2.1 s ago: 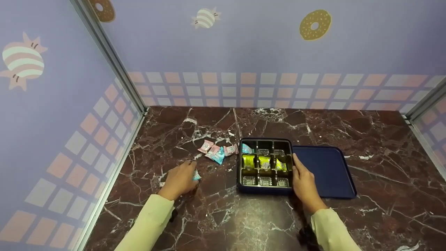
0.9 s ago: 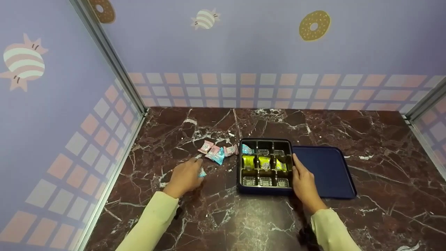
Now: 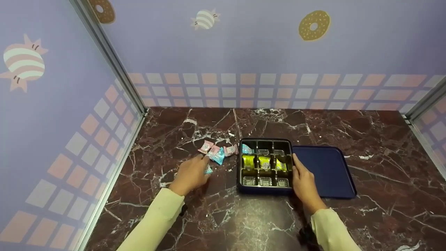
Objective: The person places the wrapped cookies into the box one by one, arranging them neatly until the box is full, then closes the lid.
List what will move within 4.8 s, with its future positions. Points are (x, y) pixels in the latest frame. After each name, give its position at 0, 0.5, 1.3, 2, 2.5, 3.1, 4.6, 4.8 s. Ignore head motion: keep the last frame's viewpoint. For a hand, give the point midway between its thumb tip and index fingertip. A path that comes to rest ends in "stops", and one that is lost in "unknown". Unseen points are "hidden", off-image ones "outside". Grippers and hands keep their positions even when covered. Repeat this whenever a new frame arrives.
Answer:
light blue wrapped cookie: (208, 170) (212, 167) (218, 164) (224, 162) (227, 162) (232, 161) (241, 160) (243, 160)
left hand: (206, 166) (210, 165) (215, 161) (220, 159) (223, 158) (227, 157) (237, 156) (239, 156)

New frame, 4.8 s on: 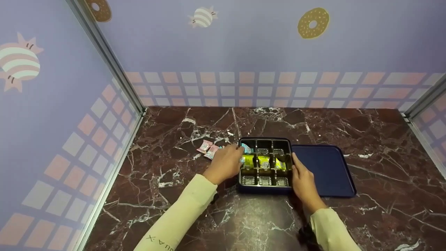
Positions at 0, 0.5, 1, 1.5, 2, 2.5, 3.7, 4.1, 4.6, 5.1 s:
light blue wrapped cookie: (242, 160) (246, 159) (249, 158) (251, 156) (254, 154) (259, 152) (266, 151) stops
left hand: (238, 156) (242, 154) (243, 152) (245, 150) (249, 148) (253, 148) (262, 145) (257, 145) (253, 143) (244, 139)

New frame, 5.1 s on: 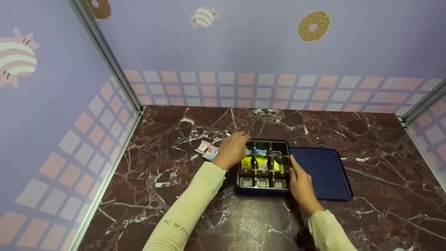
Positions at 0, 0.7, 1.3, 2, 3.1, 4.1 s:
bright blue wrapped cookie: (211, 155) hidden hidden (220, 155) stops
left hand: (243, 141) (227, 143) (219, 150) stops

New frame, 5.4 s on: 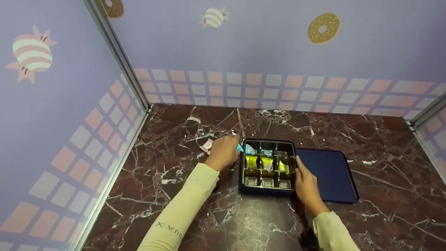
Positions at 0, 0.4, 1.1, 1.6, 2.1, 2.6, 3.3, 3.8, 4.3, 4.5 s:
bright blue wrapped cookie: (239, 149) (243, 148) (248, 148) (252, 149) (257, 148) (263, 147) (271, 147) (277, 147) (283, 147) (286, 147)
left hand: (234, 144) (238, 143) (242, 143) (247, 143) (252, 143) (258, 144) (267, 143) (272, 143) (279, 143) (281, 142)

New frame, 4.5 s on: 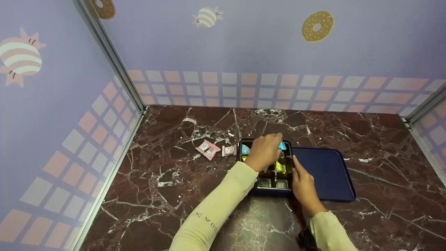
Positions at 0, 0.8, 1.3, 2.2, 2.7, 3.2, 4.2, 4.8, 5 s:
left hand: (278, 142) (280, 142) (284, 138) (272, 139) (251, 134) (231, 135) (228, 147) stops

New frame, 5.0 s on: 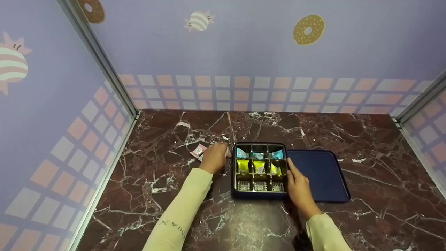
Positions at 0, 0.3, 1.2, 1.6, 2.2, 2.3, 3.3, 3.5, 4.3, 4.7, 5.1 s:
pink wrapped cookie: (229, 153) (227, 152) (229, 151) (229, 150) (232, 151) (235, 152) (262, 175) (265, 181) (260, 185) stops
left hand: (221, 150) (220, 150) (223, 150) (224, 148) (228, 149) (230, 150) (257, 176) (259, 180) (251, 167) (235, 156) (225, 151)

